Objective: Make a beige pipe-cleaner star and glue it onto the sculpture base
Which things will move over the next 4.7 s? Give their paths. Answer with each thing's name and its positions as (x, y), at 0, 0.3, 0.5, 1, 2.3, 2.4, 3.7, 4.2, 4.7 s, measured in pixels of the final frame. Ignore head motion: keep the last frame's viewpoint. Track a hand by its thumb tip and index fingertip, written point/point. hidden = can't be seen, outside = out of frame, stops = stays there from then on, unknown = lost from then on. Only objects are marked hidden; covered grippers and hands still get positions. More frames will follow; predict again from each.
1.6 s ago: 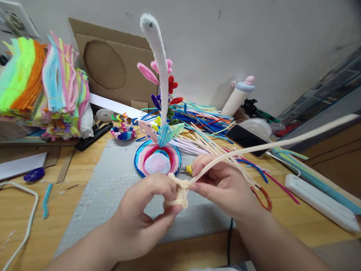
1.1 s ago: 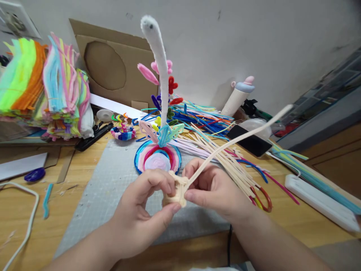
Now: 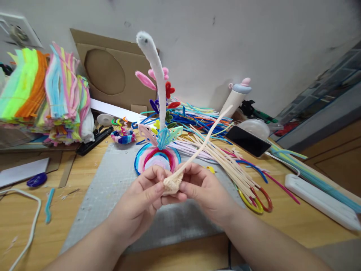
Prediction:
left hand: (165, 185)/(165, 186) (169, 182)/(162, 179) (168, 189)/(165, 178) (172, 188)/(175, 188) (174, 198)/(174, 200) (174, 197)/(174, 199) (165, 191)/(169, 191) (165, 190)/(169, 190) (167, 193)/(171, 195)
right hand: (178, 186)/(180, 176) (181, 186)/(182, 176) (182, 187)/(179, 177) (178, 186)/(175, 184) (181, 191)/(176, 194) (181, 191)/(176, 193) (184, 192)/(183, 195) (186, 193)/(183, 195) (186, 190)/(185, 192)

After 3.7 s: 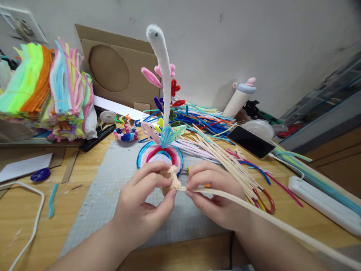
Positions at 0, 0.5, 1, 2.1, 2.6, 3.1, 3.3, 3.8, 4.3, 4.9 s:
beige pipe-cleaner star with long tail: (175, 181) (175, 181) (177, 183) (182, 188) (183, 191) stops
left hand: (169, 190)/(173, 189) (169, 189)/(173, 188) (170, 191)/(175, 193) (175, 197)/(180, 198) (175, 201)/(182, 202) (175, 200)/(182, 201) (175, 200)/(182, 203) (176, 200)/(182, 203) (177, 201)/(184, 204) (178, 199)/(182, 203)
right hand: (189, 190)/(188, 193) (190, 192)/(188, 194) (191, 189)/(190, 190) (187, 190)/(191, 189) (187, 191)/(192, 191) (187, 190)/(194, 190) (186, 190)/(192, 188) (188, 191)/(193, 182) (188, 193)/(192, 179) (184, 196)/(176, 173)

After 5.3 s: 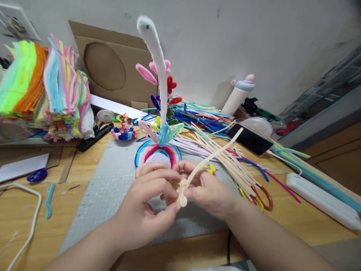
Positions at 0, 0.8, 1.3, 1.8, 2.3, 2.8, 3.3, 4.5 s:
beige pipe-cleaner star with long tail: (182, 193) (181, 193) (179, 192) (180, 182) (178, 180) (173, 177) (168, 176) (166, 176)
yellow hot glue gun: (209, 169) (209, 169) (209, 169) (209, 169) (209, 169) (209, 169) (205, 171) (227, 199)
left hand: (176, 199)/(179, 204) (173, 202)/(177, 204) (171, 203)/(178, 194) (175, 197)/(178, 189) (174, 193)/(176, 191) (167, 189)/(170, 189) (163, 186)/(166, 187) (161, 189)/(163, 190)
right hand: (183, 196)/(175, 175) (184, 197)/(177, 174) (186, 196)/(180, 172) (179, 195)/(189, 172) (186, 191)/(185, 171) (204, 170)/(198, 159) (210, 184)/(210, 179) (218, 217)/(214, 212)

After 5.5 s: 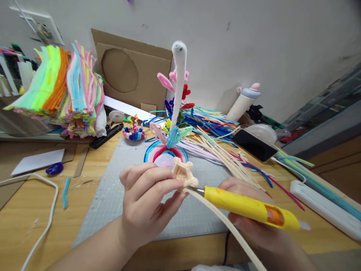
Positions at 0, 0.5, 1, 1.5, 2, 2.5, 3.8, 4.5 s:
yellow hot glue gun: (247, 208) (250, 212) (249, 212) (250, 213) (252, 215) (253, 216) (258, 220) (260, 219)
right hand: (232, 218)/(228, 218) (233, 218)/(228, 218) (228, 219)/(228, 220) (230, 218)/(228, 222) (223, 213)/(227, 213) (228, 216)/(229, 216) (232, 221)/(232, 219) (237, 213)/(236, 219)

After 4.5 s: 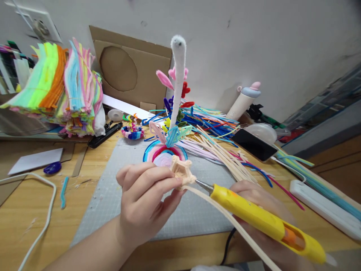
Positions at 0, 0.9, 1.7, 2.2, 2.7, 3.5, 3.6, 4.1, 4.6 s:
beige pipe-cleaner star with long tail: (182, 172) (185, 176) (186, 176) (187, 178) (188, 177) (189, 179) (189, 179) (190, 180) (192, 183)
yellow hot glue gun: (261, 220) (264, 214) (264, 210) (265, 209) (264, 208) (273, 210) (274, 211) (285, 213) (298, 207)
left hand: (178, 182)/(182, 183) (177, 184)/(184, 187) (179, 186)/(185, 187) (180, 186)/(186, 188) (180, 187)/(186, 188) (182, 187)/(187, 190) (181, 187)/(187, 191) (174, 185)/(186, 193) (176, 190)/(189, 198)
right hand: (236, 214)/(235, 220) (243, 218)/(239, 221) (233, 207)/(237, 215) (239, 210)/(239, 216) (237, 209)/(240, 215) (243, 209)/(246, 217) (245, 208)/(246, 216) (257, 213)/(253, 217) (268, 211)/(267, 215)

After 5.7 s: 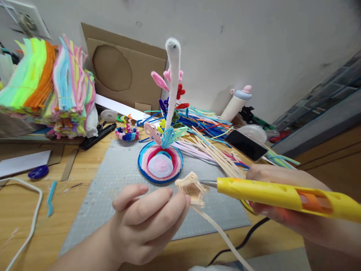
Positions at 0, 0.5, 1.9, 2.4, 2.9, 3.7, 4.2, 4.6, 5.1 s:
beige pipe-cleaner star with long tail: (192, 190) (193, 193) (195, 195) (195, 195) (191, 193) (189, 191) (187, 189) (183, 181) (179, 174)
yellow hot glue gun: (282, 196) (279, 196) (281, 190) (266, 184) (250, 181) (252, 182) (253, 186) (217, 178) (207, 182)
left hand: (177, 202)/(188, 208) (179, 208)/(190, 211) (181, 213)/(190, 213) (180, 208)/(191, 211) (173, 200)/(188, 206) (174, 197)/(188, 205) (173, 197)/(185, 204) (174, 189)/(181, 194) (175, 185)/(179, 185)
right hand: (249, 203)/(264, 210) (246, 203)/(259, 209) (247, 199)/(257, 203) (244, 198)/(240, 187) (242, 198)/(236, 198) (248, 199)/(239, 200) (252, 205)/(241, 205) (215, 177)/(214, 192) (206, 203)/(208, 185)

